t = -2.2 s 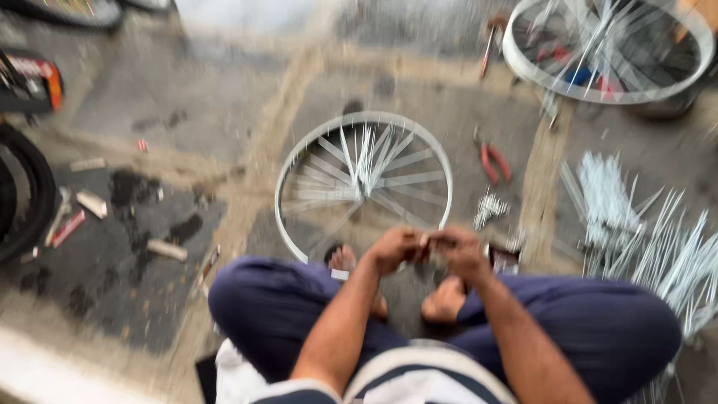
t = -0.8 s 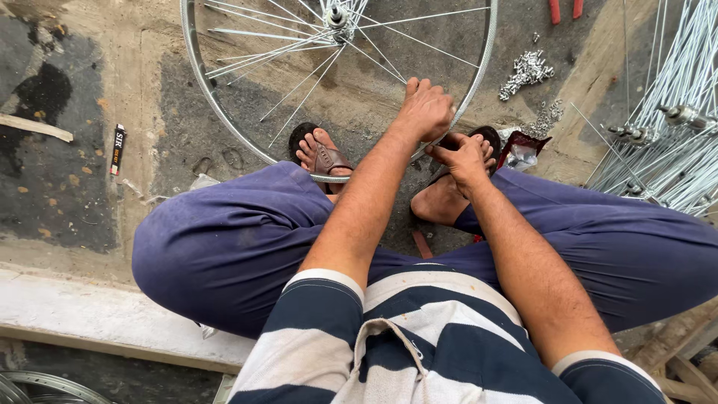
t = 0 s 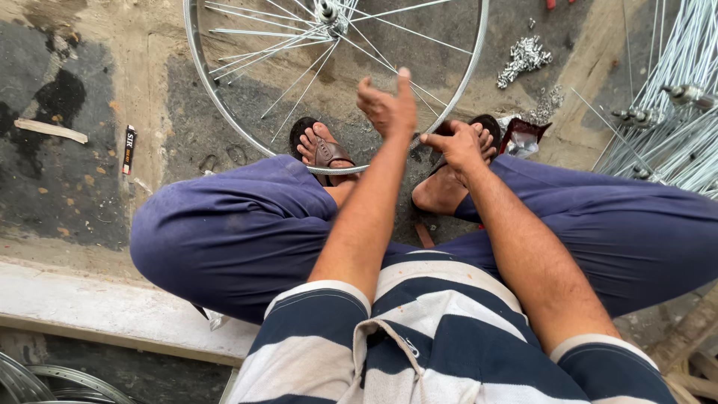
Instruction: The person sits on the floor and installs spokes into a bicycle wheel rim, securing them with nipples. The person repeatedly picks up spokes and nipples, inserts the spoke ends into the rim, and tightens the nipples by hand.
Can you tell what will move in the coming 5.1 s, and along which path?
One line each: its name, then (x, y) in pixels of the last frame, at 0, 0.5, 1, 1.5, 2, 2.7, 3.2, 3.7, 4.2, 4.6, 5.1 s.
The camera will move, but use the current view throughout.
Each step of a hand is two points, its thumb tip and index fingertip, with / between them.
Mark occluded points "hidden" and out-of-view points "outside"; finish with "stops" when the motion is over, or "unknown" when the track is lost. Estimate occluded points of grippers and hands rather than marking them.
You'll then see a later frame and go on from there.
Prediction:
silver bicycle wheel with hub and spokes: (334, 20) (343, 34) (329, 70) (332, 80) (329, 64) (323, 23) (320, 22) (328, 20) (325, 11) stops
thin steel spoke: (368, 54) (387, 77) (402, 71) (407, 73) (408, 72) (384, 62) (377, 64) (379, 66) (377, 58) stops
left hand: (407, 76)/(383, 77) (421, 121)/(420, 121) (439, 105)/(432, 111) (443, 108)/(437, 117) (447, 117)/(444, 116) (453, 122)/(455, 103) (441, 123)/(443, 106) (434, 119)/(446, 106) stops
right hand: (424, 140)/(434, 137) (454, 115)/(456, 105) (454, 131)/(457, 123) (446, 132)/(459, 121) (453, 129)/(455, 121) (449, 134)/(447, 127) (442, 135)/(448, 124) (490, 112)/(493, 109) (524, 121)/(526, 114) (525, 107)/(527, 99) (522, 75)/(521, 70)

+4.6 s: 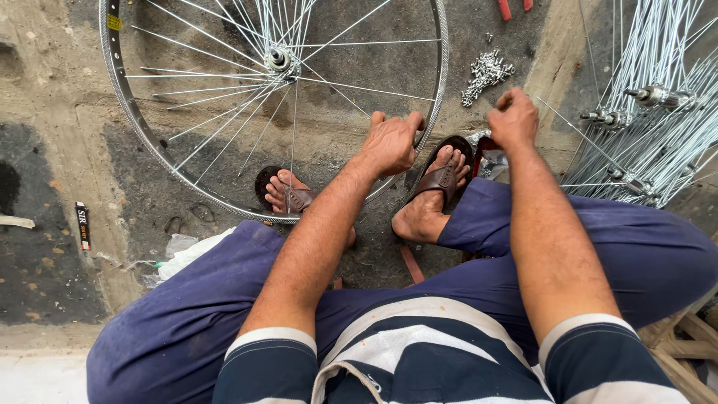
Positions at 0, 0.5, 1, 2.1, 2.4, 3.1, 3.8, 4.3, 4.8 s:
silver bicycle wheel with hub and spokes: (276, 61) (277, 60) (279, 60) (283, 65) (278, 69) (297, 90) (297, 90) (297, 90) (271, 79)
thin steel spoke: (339, 92) (338, 91) (340, 92) (335, 93) (334, 98) (360, 106) stops
small metal spoke nipple: hidden hidden hidden hidden hidden (470, 112) (438, 187) (419, 177) hidden
left hand: (405, 143)/(417, 128) (405, 142)/(416, 128) (407, 144)/(417, 130) (410, 147)/(419, 126) (407, 156)/(418, 132) (468, 129)/(467, 109) (435, 187)/(437, 175) (420, 183)/(424, 172) (325, 118)/(299, 106)
right hand: (493, 116)/(493, 108) (483, 91)/(482, 86) (507, 99)/(509, 92) (496, 64)/(508, 55) (492, 70)/(505, 55) (478, 106)/(473, 106) (444, 187)/(439, 179) (423, 179)/(422, 171) (394, 151)/(396, 144)

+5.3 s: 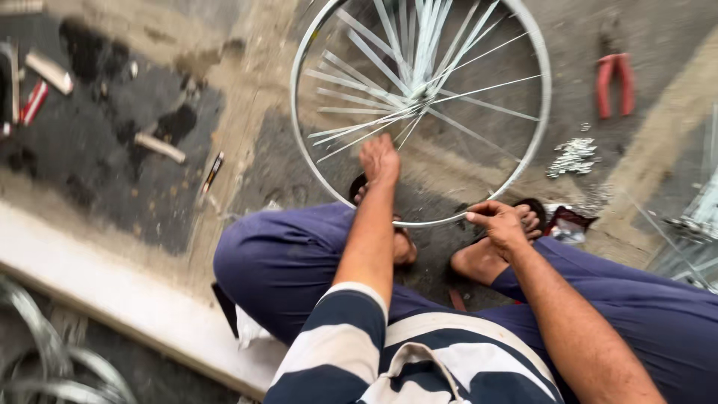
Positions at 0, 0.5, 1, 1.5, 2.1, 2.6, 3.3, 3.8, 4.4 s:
silver bicycle wheel with hub and spokes: (420, 103) (425, 90) (423, 100) (424, 100) (414, 107) (411, 112) (391, 124) (379, 134) (378, 135)
thin steel spoke: hidden hidden hidden (372, 128) (408, 140) (406, 153) (434, 163) stops
small metal spoke nipple: hidden hidden hidden hidden hidden hidden (496, 202) (479, 210) (479, 207)
left hand: (386, 143)/(387, 141) (438, 141)/(424, 140) (374, 126)/(374, 113) (405, 149)/(400, 148) (426, 140)/(424, 144) (427, 201)/(408, 167) (474, 197)/(474, 202) stops
right hand: (467, 215)/(469, 208) (455, 212)/(455, 203) (468, 207)/(469, 198) (470, 209)/(471, 201) (468, 206)/(468, 198) (472, 204)/(473, 196) (495, 202)/(499, 195) (481, 210)/(490, 201) (477, 208)/(489, 203)

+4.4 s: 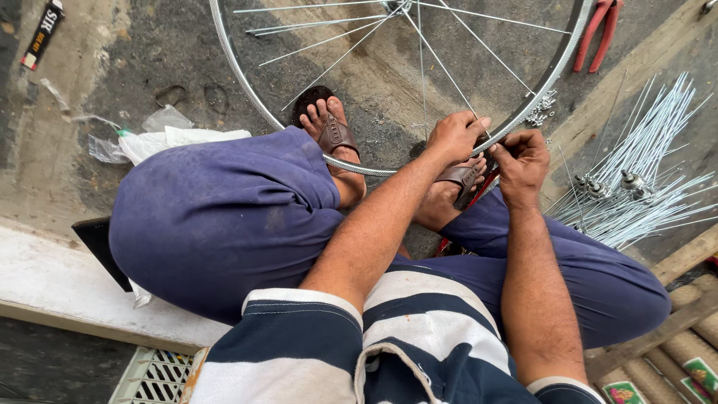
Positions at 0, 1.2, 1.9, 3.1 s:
silver bicycle wheel with hub and spokes: (401, 17) (410, 1) (420, 4) outside
thin steel spoke: (443, 70) (435, 80) (441, 85) (435, 84)
left hand: (489, 121)/(478, 133) (478, 133)/(474, 135) (477, 138)/(466, 144) (478, 142)/(468, 143)
right hand: (493, 145)/(510, 142) (481, 151)/(485, 143) (504, 145)/(508, 136) (529, 164)/(530, 160)

